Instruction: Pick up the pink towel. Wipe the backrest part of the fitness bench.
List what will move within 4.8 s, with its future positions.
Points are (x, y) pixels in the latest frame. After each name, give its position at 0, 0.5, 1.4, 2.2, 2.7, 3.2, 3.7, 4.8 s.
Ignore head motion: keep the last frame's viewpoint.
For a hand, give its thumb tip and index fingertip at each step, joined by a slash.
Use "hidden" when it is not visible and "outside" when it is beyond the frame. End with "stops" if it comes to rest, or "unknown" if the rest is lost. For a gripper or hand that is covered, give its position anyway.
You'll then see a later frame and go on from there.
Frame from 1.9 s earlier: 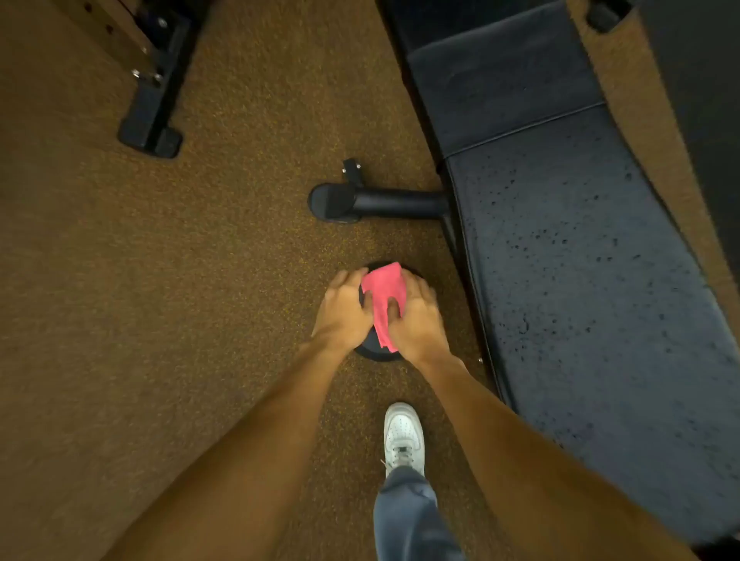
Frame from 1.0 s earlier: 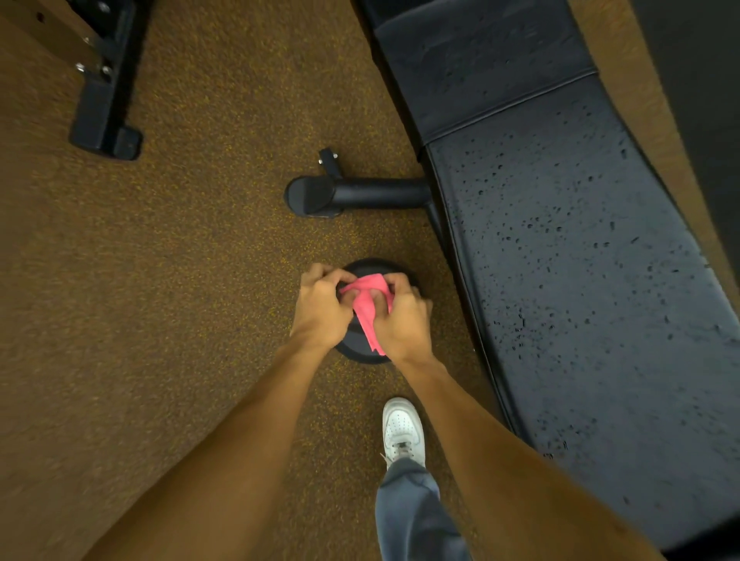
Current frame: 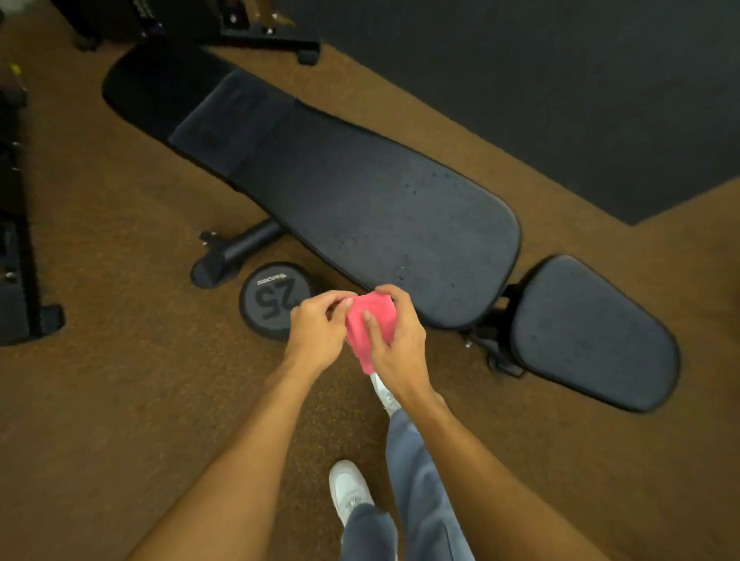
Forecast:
pink towel: (370, 325) (517, 391) (555, 364) (545, 360) (551, 364) (552, 350) (551, 350) (568, 361)
left hand: (347, 300)/(357, 297) (499, 363)/(506, 358) (498, 321)/(501, 307) (495, 309)/(499, 279) (495, 310)/(498, 279) (496, 310)/(501, 281) (515, 307)/(525, 290) (533, 310)/(543, 289)
right hand: (365, 309)/(378, 287) (523, 376)/(539, 358) (543, 366)/(547, 344) (536, 356)/(534, 338) (541, 363)/(540, 346) (545, 347)/(545, 333) (548, 349)/(550, 334) (564, 363)/(565, 348)

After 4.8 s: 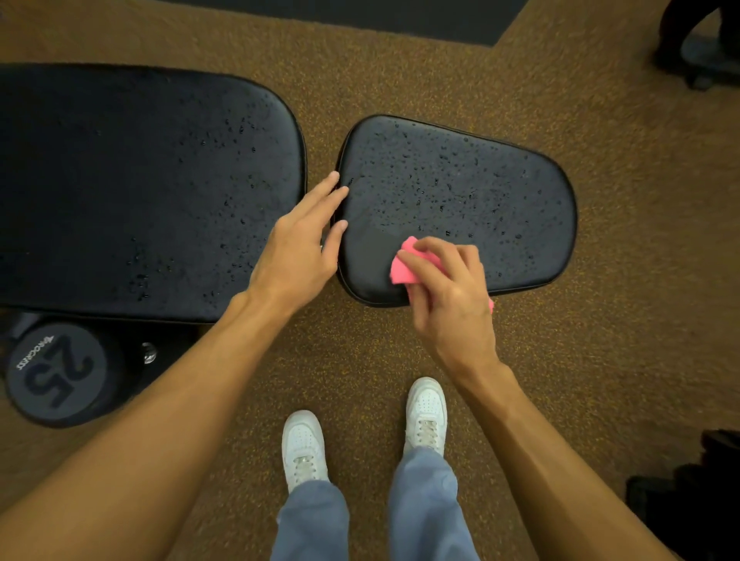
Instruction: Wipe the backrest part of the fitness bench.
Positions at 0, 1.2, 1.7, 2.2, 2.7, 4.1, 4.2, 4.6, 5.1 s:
pink towel: (419, 267) (459, 268) (535, 294) (553, 278) (561, 255) (544, 267) (558, 260) (559, 260) (556, 237)
left hand: (342, 222)/(343, 184) (370, 230)/(346, 180) (425, 217)/(416, 177) (451, 197)/(447, 158) (453, 198)/(448, 160) stops
right hand: (415, 273)/(408, 252) (458, 278)/(458, 255) (533, 286)/(543, 265) (548, 284)/(553, 262) (561, 261)/(560, 240) (541, 271)/(539, 249) (551, 262)/(551, 243) (549, 263)/(547, 247) (545, 237)/(543, 222)

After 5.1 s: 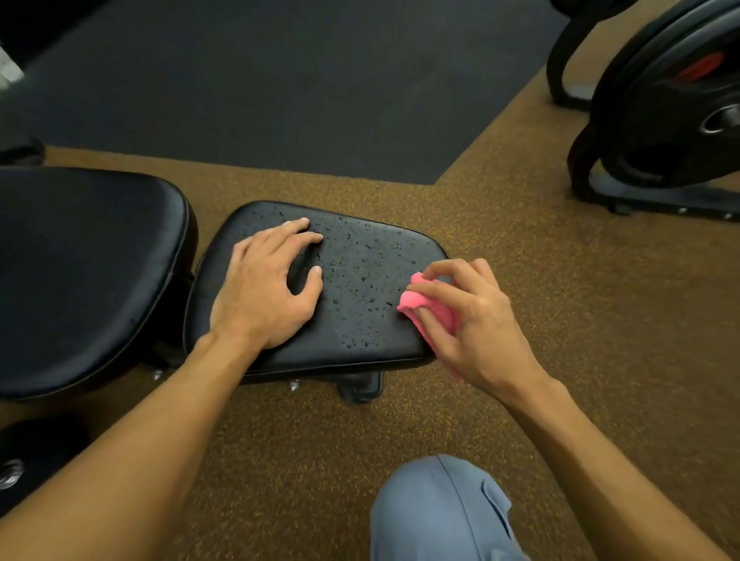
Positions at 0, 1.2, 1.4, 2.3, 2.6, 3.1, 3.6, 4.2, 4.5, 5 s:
pink towel: (427, 304) (428, 300) (429, 325) (444, 305) (428, 286) (417, 295) (408, 286) (417, 291) (403, 288) (420, 301)
left hand: (318, 269)/(318, 235) (322, 251)/(320, 224) (323, 251)/(321, 223) (324, 252)/(319, 220) stops
right hand: (414, 303)/(411, 289) (418, 303)/(419, 284) (423, 328)/(418, 308) (436, 310)/(431, 289) (418, 291)/(414, 275) (411, 301)/(404, 286) (396, 279)/(397, 269) (411, 288)/(407, 278) (395, 287)/(390, 272) (413, 300)/(408, 283)

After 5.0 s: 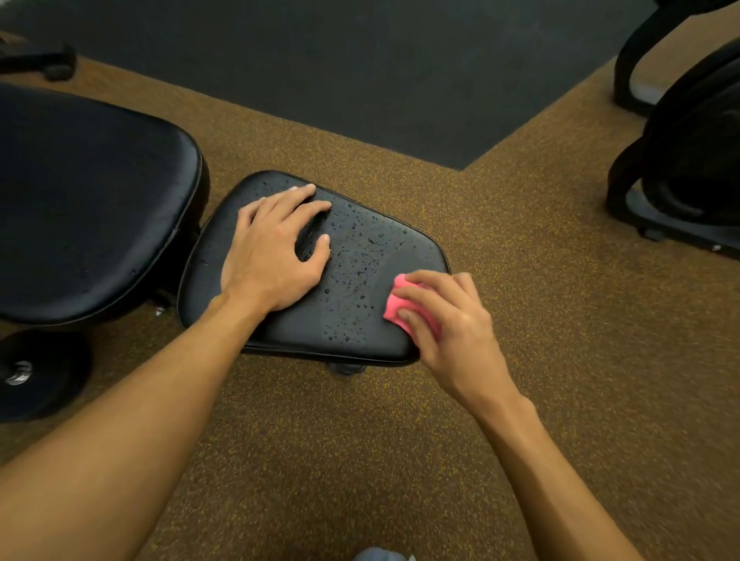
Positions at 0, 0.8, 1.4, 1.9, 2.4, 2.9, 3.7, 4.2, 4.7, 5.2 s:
pink towel: (408, 307) (431, 302) (439, 270) (425, 275) (433, 275) (427, 254) (418, 252) (399, 235) (394, 247) (387, 275)
right hand: (401, 305)/(401, 286) (427, 299)/(427, 284) (434, 259)/(437, 247) (415, 271)/(418, 255) (427, 268)/(429, 253) (421, 248)/(421, 234) (410, 244)/(410, 232) (395, 225)/(395, 213) (384, 241)/(384, 228) (376, 273)/(375, 258)

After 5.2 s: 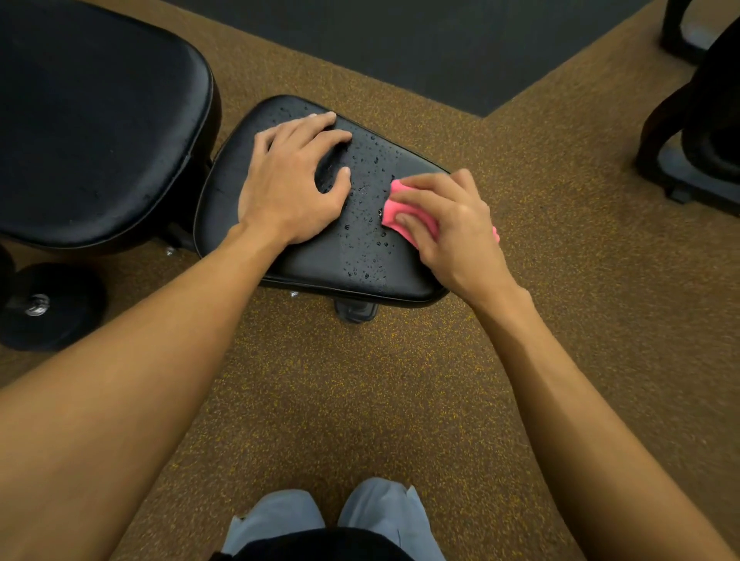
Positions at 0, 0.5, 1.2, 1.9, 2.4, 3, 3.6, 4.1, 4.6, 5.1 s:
pink towel: (409, 213) (416, 204) (406, 231) (399, 222) (399, 240) (395, 231) (400, 258) (389, 257) (375, 291) (389, 298)
left hand: (345, 168)/(345, 132) (343, 167)/(343, 132) (344, 167)/(344, 134) (344, 167)/(344, 134) (345, 169)/(344, 136) (344, 168)/(343, 135) (344, 168)/(342, 134) (344, 170)/(343, 136) (335, 175)/(334, 143) (315, 186)/(319, 156)
right hand: (399, 210)/(397, 194) (408, 199)/(409, 181) (395, 231)/(396, 213) (380, 231)/(382, 201) (391, 246)/(388, 229) (381, 236)/(384, 219) (388, 261)/(389, 245) (379, 264)/(381, 249) (366, 302)/(366, 288) (372, 313)/(371, 292)

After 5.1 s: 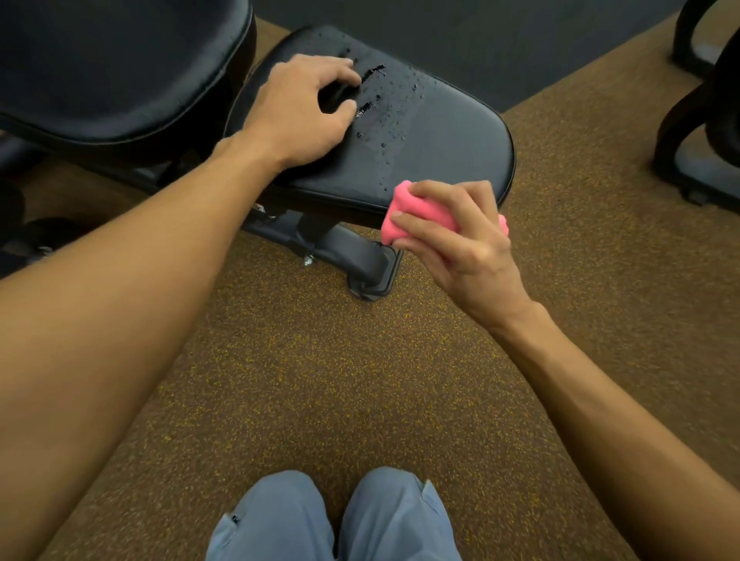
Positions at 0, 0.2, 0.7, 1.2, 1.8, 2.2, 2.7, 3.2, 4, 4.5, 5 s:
pink towel: (427, 215) (453, 221) (461, 226) (439, 221) (413, 220) (334, 200) (299, 190) (305, 192) (420, 177) (409, 170) (410, 170)
left hand: (353, 100)/(358, 76) (345, 99)/(353, 77) (339, 95)/(351, 80) (336, 99)/(353, 83) (317, 96)/(327, 77) (301, 89)/(310, 72) (298, 91)/(306, 72) (293, 92)/(302, 76) (326, 72)/(323, 55) stops
right hand: (407, 231)/(408, 209) (438, 230)/(439, 223) (440, 229)/(441, 230) (418, 223)/(423, 216) (389, 219)/(397, 209) (297, 198)/(308, 184) (256, 189)/(266, 175) (272, 189)/(267, 179) (397, 153)/(405, 144) (379, 162)/(392, 151) (386, 166)/(399, 156)

